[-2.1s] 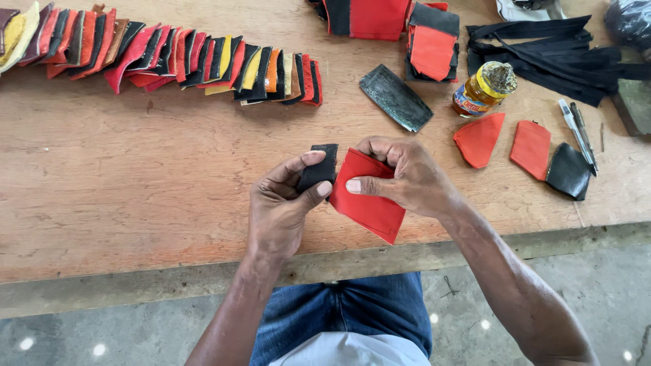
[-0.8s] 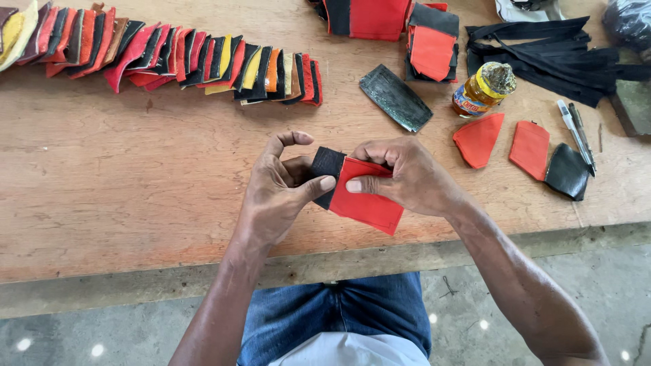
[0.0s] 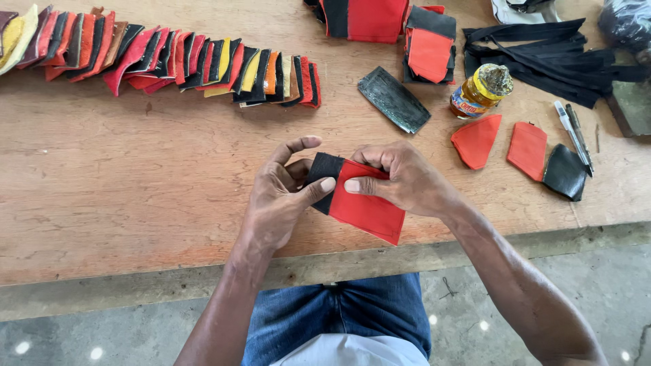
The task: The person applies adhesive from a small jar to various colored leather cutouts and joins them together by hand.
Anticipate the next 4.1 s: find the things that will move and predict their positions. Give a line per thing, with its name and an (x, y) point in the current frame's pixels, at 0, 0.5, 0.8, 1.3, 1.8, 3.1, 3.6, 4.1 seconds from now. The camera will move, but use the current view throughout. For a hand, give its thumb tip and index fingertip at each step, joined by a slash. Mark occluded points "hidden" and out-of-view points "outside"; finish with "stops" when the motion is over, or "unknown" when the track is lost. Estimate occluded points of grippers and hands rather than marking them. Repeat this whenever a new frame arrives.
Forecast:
left hand: (333, 183)/(317, 142) (328, 167)/(319, 141) (329, 167)/(312, 139) (330, 165)/(310, 136) (334, 168)/(320, 144) (342, 162)/(340, 158) (347, 190)/(337, 163) (336, 206)/(334, 160)
right hand: (346, 189)/(346, 178) (345, 180)/(346, 169) (348, 178)/(345, 168) (347, 176)/(349, 177) (345, 175)/(348, 171) (350, 174)/(347, 158) (350, 166)/(354, 173) (363, 157)/(352, 161)

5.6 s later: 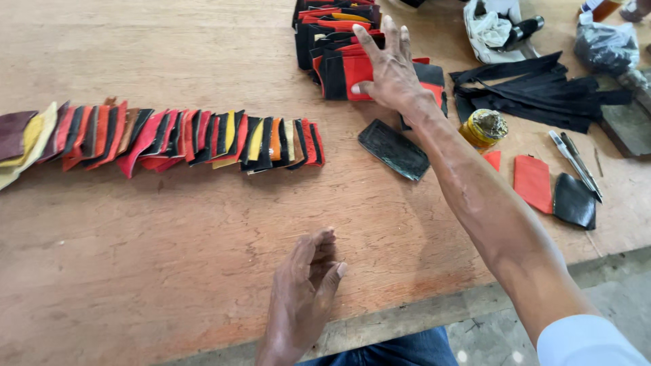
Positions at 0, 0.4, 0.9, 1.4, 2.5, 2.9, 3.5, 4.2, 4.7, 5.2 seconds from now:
black leather square: (315, 144) (315, 144) (315, 144) (320, 145) (343, 104) (358, 206) (366, 197) stops
red leather square: (320, 144) (320, 144) (320, 144) (325, 152) (355, 82) (347, 180) (353, 175) (359, 170) stops
row of colored leather cutouts: (163, 138) (163, 138) (163, 138) (163, 138) (163, 138) (163, 138) (156, 125) (176, 213) (169, 230) (184, 206)
left hand: (342, 266)/(330, 236) (341, 264)/(328, 231) (328, 236)/(328, 209) (302, 158)/(311, 115) (301, 171)/(304, 139) (313, 157)/(306, 129) (138, 72)/(90, 59) (156, 181)/(87, 160) (120, 185)/(77, 193) (313, 217)/(301, 194)
right hand: (358, 93)/(357, 29) (334, 79)/(347, 14) (324, 122)/(323, 110) (325, 135)/(321, 124) (366, 91)/(370, 83) (367, 174)/(366, 170) (250, 140)/(252, 96) (248, 221)/(245, 181) (304, 176)/(295, 157) (362, 348)/(359, 346)

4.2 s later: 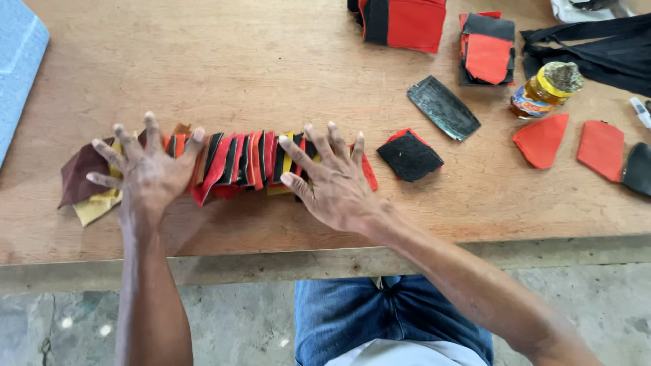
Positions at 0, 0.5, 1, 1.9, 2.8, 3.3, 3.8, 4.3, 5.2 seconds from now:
black leather square: (410, 158) (410, 158) (410, 158) (410, 158) (399, 147) (401, 158) (408, 162) (392, 202) (370, 221)
red leather square: (406, 133) (406, 133) (406, 133) (406, 133) (415, 161) (413, 175) (427, 171) (450, 169) (433, 196)
row of colored leather cutouts: (220, 165) (215, 180) (234, 154) stops
left hand: (201, 133)/(144, 112) (172, 135)/(138, 141) (345, 174)/(334, 150) (350, 192)/(336, 150) (403, 158)/(403, 148) (403, 163)/(408, 159) (410, 168)/(420, 161) (391, 194)/(394, 171) (390, 193)/(383, 182)
right hand: (283, 174)/(281, 136) (337, 130)/(330, 113) (386, 302)/(382, 300) (393, 247)/(394, 235) (460, 188)/(471, 169) (428, 196)/(446, 167) (474, 168)/(478, 161) (474, 177)/(481, 140) (453, 183)/(441, 170)

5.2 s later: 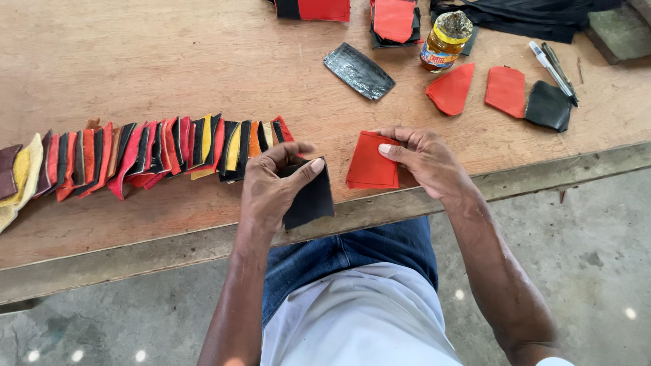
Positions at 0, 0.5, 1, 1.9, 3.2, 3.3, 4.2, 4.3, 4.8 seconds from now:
black leather square: (308, 197) (319, 199) (330, 196) (315, 198) (313, 210) (315, 214) (324, 206) (327, 207) (338, 218)
red leather square: (373, 163) (370, 161) (381, 169) (373, 166) (374, 194) (373, 207) (377, 214) (382, 214) (392, 214)
left hand: (318, 168)/(311, 158) (309, 172)/(313, 166) (298, 169)/(324, 164) (323, 183)/(325, 162) (320, 188)/(308, 170) (323, 192)/(312, 178) (328, 189)/(331, 159) (333, 193)/(336, 164) (341, 201)/(343, 192)
right hand: (382, 149)/(372, 137) (392, 141)/(377, 136) (385, 142)/(370, 142) (376, 134)/(367, 131) (357, 177)/(355, 171) (351, 184)/(352, 181) (344, 201)/(336, 193) (348, 201)/(341, 193) (357, 200)/(355, 194)

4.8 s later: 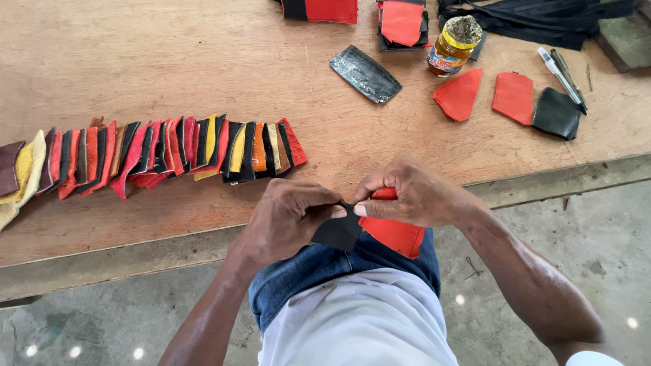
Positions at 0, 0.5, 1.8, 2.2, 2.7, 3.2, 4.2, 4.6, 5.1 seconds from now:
black leather square: (338, 230) (328, 206) (307, 219) (309, 218) (293, 222) (299, 224) stops
red leather square: (393, 227) (379, 224) (354, 202) (352, 201) (357, 202) (347, 210) (342, 208) (343, 198) (335, 206)
left hand: (341, 212)/(343, 203) (336, 197)/(316, 165) (319, 196)/(315, 188) (321, 192)/(317, 187) (307, 201)/(304, 186) (310, 202)/(306, 183) (307, 200)/(284, 180) stops
right hand: (358, 212)/(355, 205) (356, 196)/(352, 195) (345, 189)/(347, 169) (342, 187)/(344, 168) (346, 190)/(347, 172) (337, 194)/(337, 177) (330, 193)/(332, 174) (329, 185)/(335, 167) (323, 192)/(327, 170)

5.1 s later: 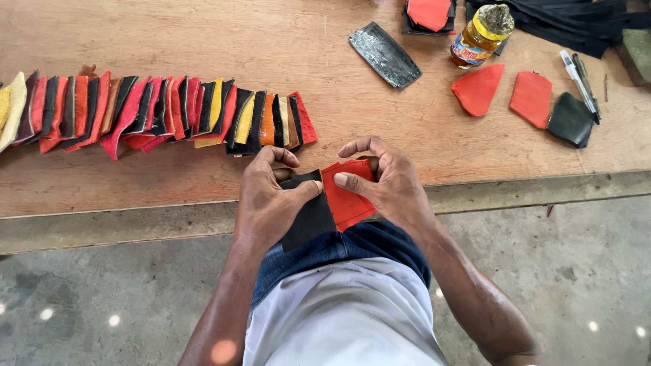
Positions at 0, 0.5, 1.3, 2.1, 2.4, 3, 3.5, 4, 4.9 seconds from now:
black leather square: (307, 213) (310, 213) (313, 216) (315, 217) (314, 218) (318, 217) (318, 216) (323, 212) (373, 203)
red leather square: (349, 195) (351, 196) (355, 204) (358, 205) (359, 204) (364, 204) (370, 209) (371, 203) (334, 157)
left hand: (318, 182)/(298, 163) (320, 184)/(300, 167) (325, 195)/(326, 180) (328, 186)/(330, 183) (328, 184)/(330, 182) (331, 188)/(334, 175) (331, 192)/(330, 167) (337, 192)/(332, 164) (338, 186)/(326, 152)
right hand: (338, 179)/(343, 156) (339, 179)/(343, 154) (339, 185)/(340, 176) (338, 183)/(341, 181) (338, 182)/(342, 180) (342, 180)/(341, 177) (349, 190)/(346, 179) (351, 189)/(352, 177) (366, 186)/(363, 162)

